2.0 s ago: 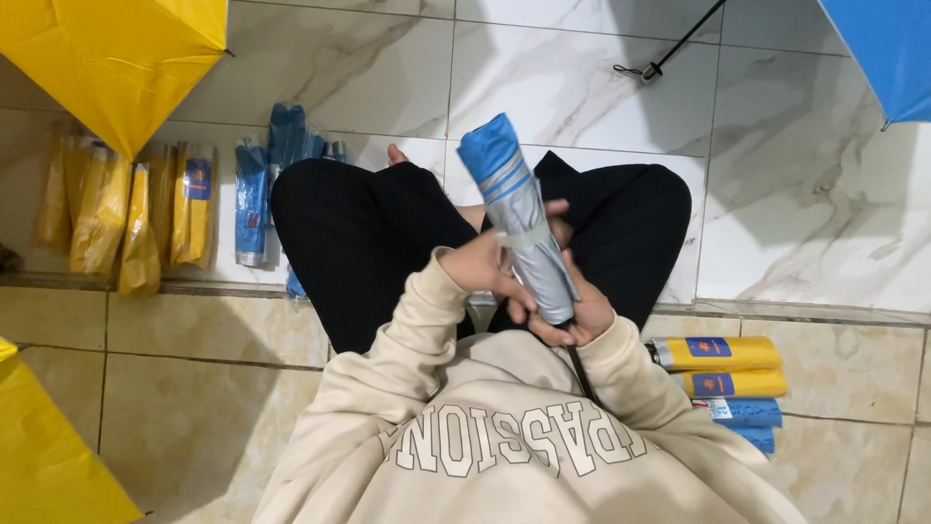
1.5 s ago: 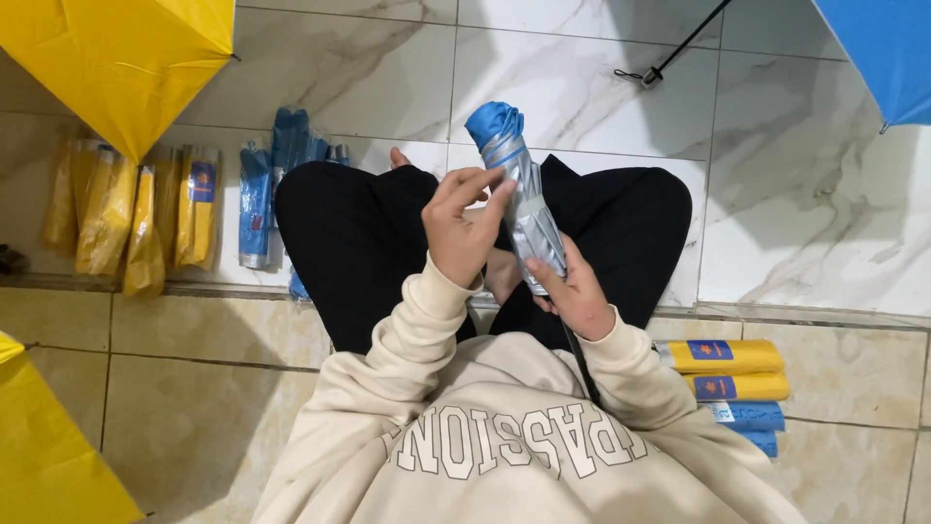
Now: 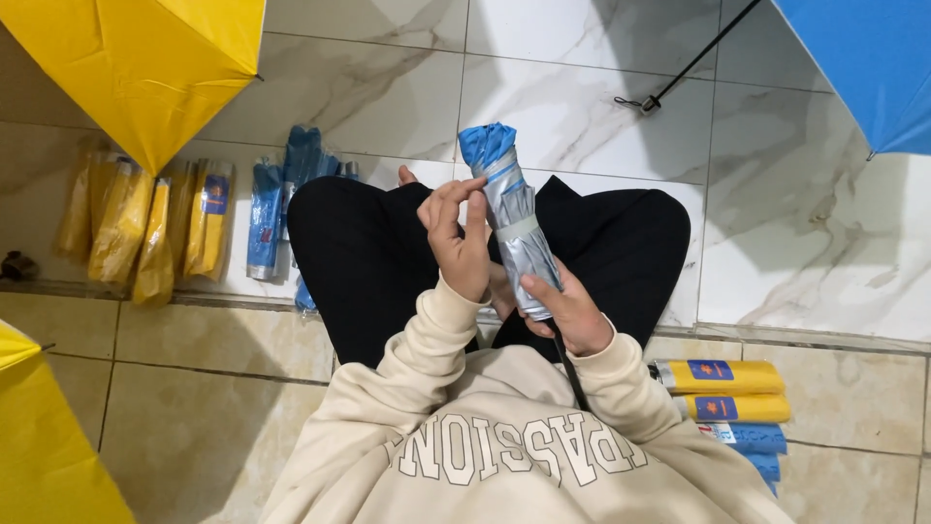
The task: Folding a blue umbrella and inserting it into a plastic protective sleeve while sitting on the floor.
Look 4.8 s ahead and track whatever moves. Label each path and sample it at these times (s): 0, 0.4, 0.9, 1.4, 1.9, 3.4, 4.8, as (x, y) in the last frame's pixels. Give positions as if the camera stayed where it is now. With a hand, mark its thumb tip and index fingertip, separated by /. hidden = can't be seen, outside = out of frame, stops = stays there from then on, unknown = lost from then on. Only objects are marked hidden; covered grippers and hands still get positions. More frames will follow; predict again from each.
folded blue and silver umbrella: (514, 226) (515, 229) (506, 224) (525, 217) (533, 218) (534, 225) (527, 230)
left hand: (477, 194)/(482, 180) (485, 192)/(483, 190) (492, 193)/(453, 170) (499, 205)/(494, 195) (511, 211)/(502, 198) (506, 204)/(506, 200) (517, 216)/(504, 217)
right hand: (527, 276)/(518, 260) (518, 291)/(521, 262) (517, 296)/(538, 239) (534, 295)/(524, 272) (537, 297)/(529, 278) (555, 310)/(535, 265) (550, 295)/(540, 256)

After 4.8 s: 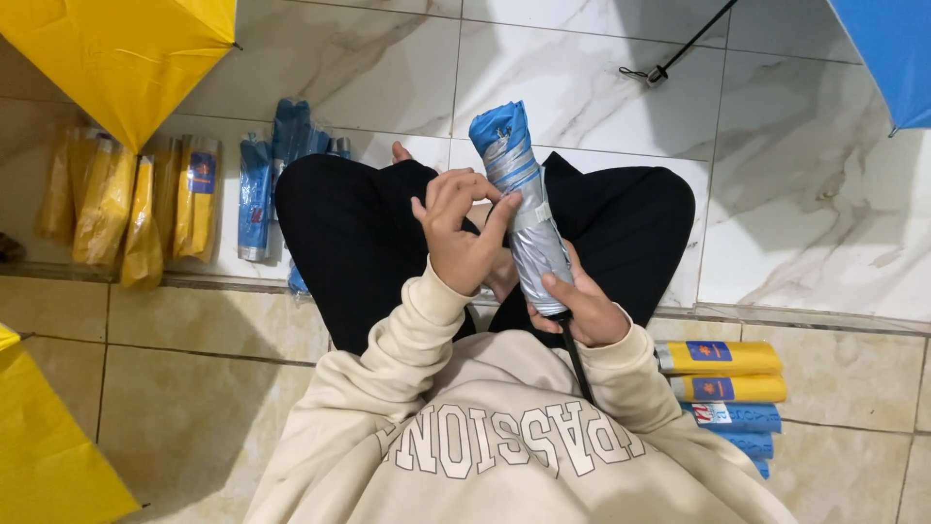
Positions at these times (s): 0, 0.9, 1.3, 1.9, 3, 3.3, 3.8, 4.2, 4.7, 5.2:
folded blue and silver umbrella: (525, 211) (516, 195) (522, 198) (520, 205) (517, 211) (500, 210) (515, 214) (511, 217) stops
left hand: (515, 197)/(501, 199) (525, 185)/(472, 146) (501, 174)/(493, 165) (497, 184)/(487, 191) (506, 192)/(491, 201) (515, 207)/(468, 168) (552, 316)/(556, 231) (475, 200)/(472, 198) (495, 200)/(486, 193) (475, 201)/(462, 192)
right hand: (549, 279)/(539, 238) (570, 222)/(523, 233) (545, 251)/(522, 235) (530, 280)/(521, 250) (525, 299)/(533, 238) (499, 309)/(543, 234) (566, 255)/(534, 242) (536, 283)/(545, 252) (534, 286)/(550, 251) (529, 302)/(543, 257)

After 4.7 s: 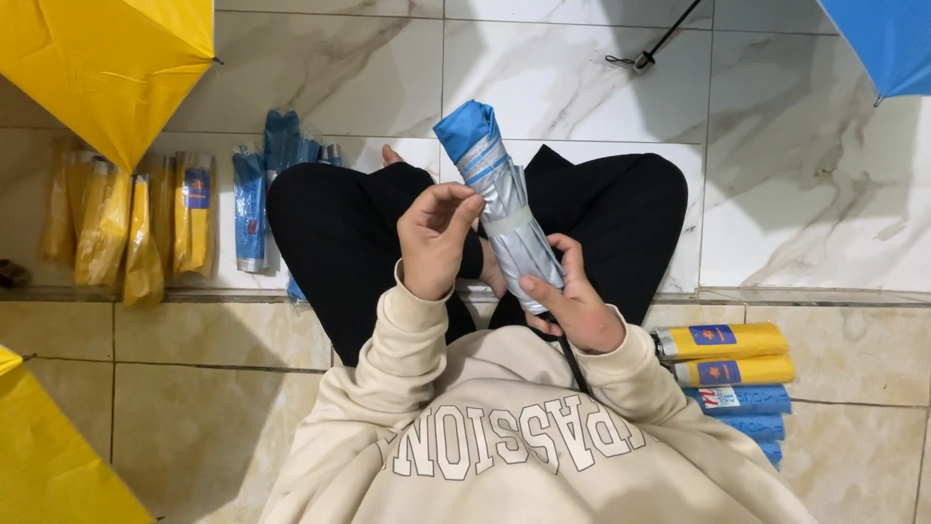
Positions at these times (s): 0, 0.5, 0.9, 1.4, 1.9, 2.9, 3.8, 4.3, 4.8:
folded blue and silver umbrella: (502, 211) (500, 217) (483, 224) (481, 198) (471, 175) (524, 158) (536, 237) (524, 256) (527, 261)
left hand: (481, 196)/(472, 189) (463, 199)/(450, 191) (492, 190)/(466, 167) (538, 231)/(525, 212) (538, 224)/(518, 209) (545, 269)/(547, 203) (498, 207)/(467, 167) (480, 195)/(469, 202) (471, 191)/(466, 197)
right hand: (527, 280)/(542, 244) (523, 296)/(534, 250) (507, 312)/(522, 259) (509, 341)/(525, 316) (506, 298)/(540, 314) (575, 264)/(570, 297) (570, 295)/(515, 294) (552, 330)/(514, 312) (541, 341)/(510, 315)

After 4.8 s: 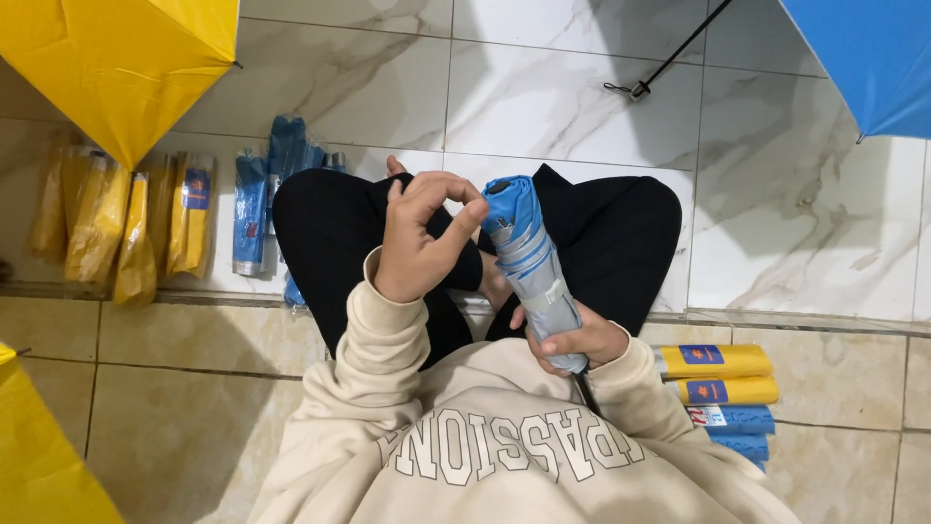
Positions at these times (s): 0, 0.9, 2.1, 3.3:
folded blue and silver umbrella: (535, 272) (525, 287) (530, 277) (512, 289)
left hand: (487, 201)/(482, 207) (500, 212)/(513, 183) (478, 198)/(480, 208) (471, 219)/(454, 226)
right hand: (544, 351)/(514, 325) (550, 357)/(503, 342) (552, 351)/(505, 327) (537, 358)/(489, 338)

